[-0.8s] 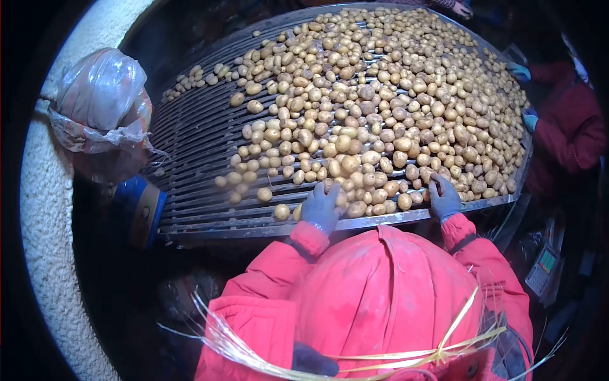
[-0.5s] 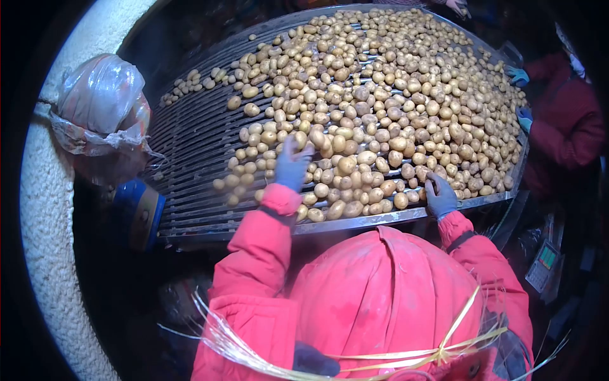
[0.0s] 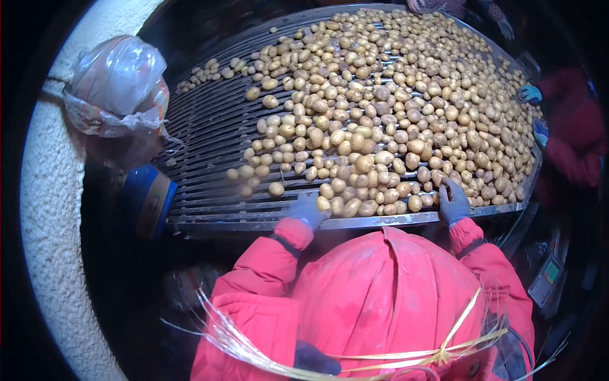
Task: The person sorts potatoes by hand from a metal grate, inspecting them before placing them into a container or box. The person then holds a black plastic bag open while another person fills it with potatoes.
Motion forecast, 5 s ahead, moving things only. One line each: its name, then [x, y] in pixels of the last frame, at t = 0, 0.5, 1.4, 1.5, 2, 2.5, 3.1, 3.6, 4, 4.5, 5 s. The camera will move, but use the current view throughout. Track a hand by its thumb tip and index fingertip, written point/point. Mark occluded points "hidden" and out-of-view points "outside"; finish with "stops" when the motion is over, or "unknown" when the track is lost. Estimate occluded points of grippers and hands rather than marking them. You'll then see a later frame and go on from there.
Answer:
small oval yellow potato: hidden hidden hidden hidden hidden [374, 148] [439, 207] [436, 206] [436, 205] [438, 206] [453, 198]
left hand: [331, 214]/[314, 199] [242, 167]/[237, 166] [295, 124]/[290, 115] [302, 123]/[296, 113] [322, 123]/[318, 119] [379, 154]/[377, 138] [348, 143]/[352, 132] [384, 154]/[383, 152] [372, 157]/[378, 152] [392, 160]/[390, 156] [416, 148]/[423, 130]
right hand: [441, 187]/[443, 179] [442, 187]/[444, 179] [442, 185]/[445, 179] [443, 185]/[445, 179] [443, 185]/[445, 179] [425, 180]/[425, 173] [446, 191]/[431, 191] [444, 192]/[430, 191] [445, 192]/[430, 191] [444, 189]/[430, 188] [458, 180]/[448, 178]

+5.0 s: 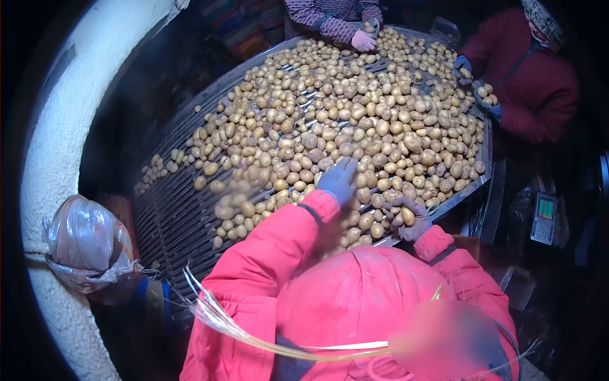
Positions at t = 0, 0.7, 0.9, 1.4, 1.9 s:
left hand: [357, 184]/[357, 163] [354, 182]/[353, 178] [352, 187]/[352, 179] [350, 194]/[348, 190] [343, 200]/[340, 195]

